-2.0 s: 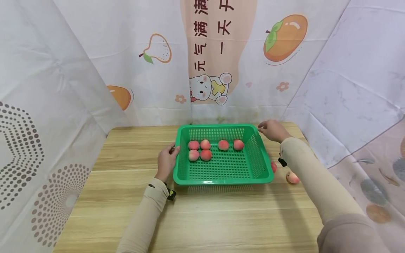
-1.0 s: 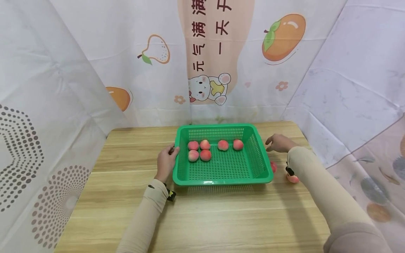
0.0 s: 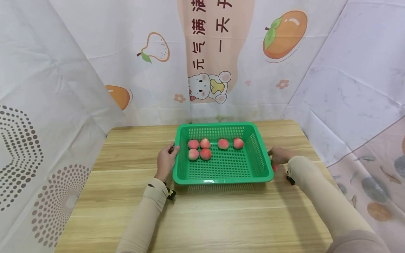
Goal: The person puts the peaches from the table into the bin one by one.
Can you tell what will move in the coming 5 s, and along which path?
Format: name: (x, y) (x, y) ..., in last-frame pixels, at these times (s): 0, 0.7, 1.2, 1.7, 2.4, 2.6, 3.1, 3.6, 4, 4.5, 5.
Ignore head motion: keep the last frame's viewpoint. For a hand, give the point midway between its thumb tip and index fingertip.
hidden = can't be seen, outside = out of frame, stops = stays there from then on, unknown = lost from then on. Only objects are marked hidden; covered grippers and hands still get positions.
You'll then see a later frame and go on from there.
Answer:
pink-red peach: (274, 167) (275, 168) (276, 167) (275, 161) (274, 152) (273, 150) (272, 145) (272, 141) (271, 139) (271, 134) (269, 132)
right hand: (275, 166) (276, 167) (276, 164) (275, 158) (275, 149) (275, 146) (274, 142) (274, 138) (274, 135) (273, 132) (270, 128)

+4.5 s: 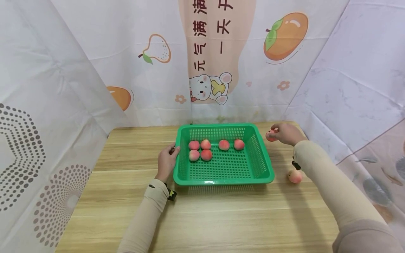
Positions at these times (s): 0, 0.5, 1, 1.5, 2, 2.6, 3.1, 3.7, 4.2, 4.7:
pink-red peach: (271, 136) (269, 133) (264, 130) (257, 129) (250, 130) (243, 136) (239, 140) (235, 149) (235, 158) (235, 157)
right hand: (273, 133) (271, 130) (266, 126) (258, 127) (252, 128) (245, 133) (241, 139) (236, 147) (235, 154) (235, 153)

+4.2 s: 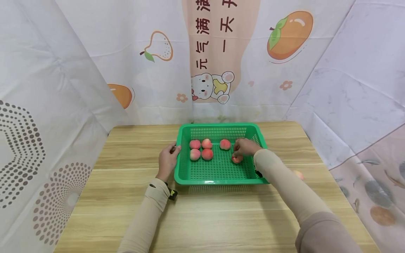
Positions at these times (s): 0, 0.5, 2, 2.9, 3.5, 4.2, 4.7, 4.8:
right hand: (237, 154) (236, 153) (248, 140) (264, 133) (277, 140) (294, 156) (301, 168) (302, 169)

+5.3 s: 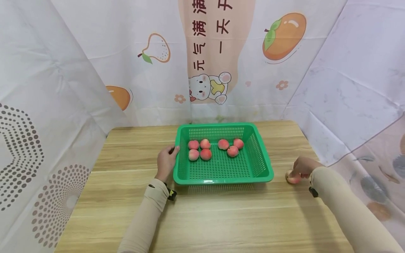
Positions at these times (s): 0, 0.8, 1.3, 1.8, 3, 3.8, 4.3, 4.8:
yellow-pink peach: (293, 178) (285, 170) (284, 170) (284, 170) (281, 150) (276, 137) (269, 133) (263, 131)
right hand: (300, 178) (290, 170) (289, 170) (290, 171) (287, 150) (281, 136) (274, 132) (266, 131)

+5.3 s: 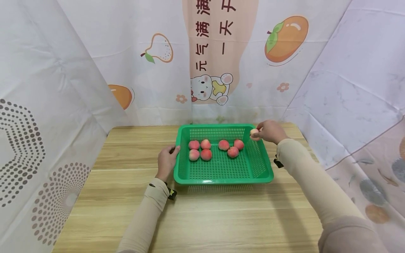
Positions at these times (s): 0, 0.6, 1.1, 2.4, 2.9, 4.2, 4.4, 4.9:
yellow-pink peach: (255, 134) (245, 141) (242, 147) (241, 156) (241, 156) (244, 156) stops
right hand: (259, 134) (252, 142) (250, 148) (246, 153) (246, 154) (246, 152) (248, 148) (243, 137)

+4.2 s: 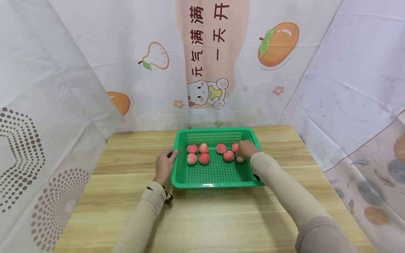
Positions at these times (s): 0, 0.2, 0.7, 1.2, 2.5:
left hand: (179, 151) (178, 150) (179, 151) (179, 150) (187, 136)
right hand: (243, 155) (244, 151) (240, 140) (245, 129) (251, 136)

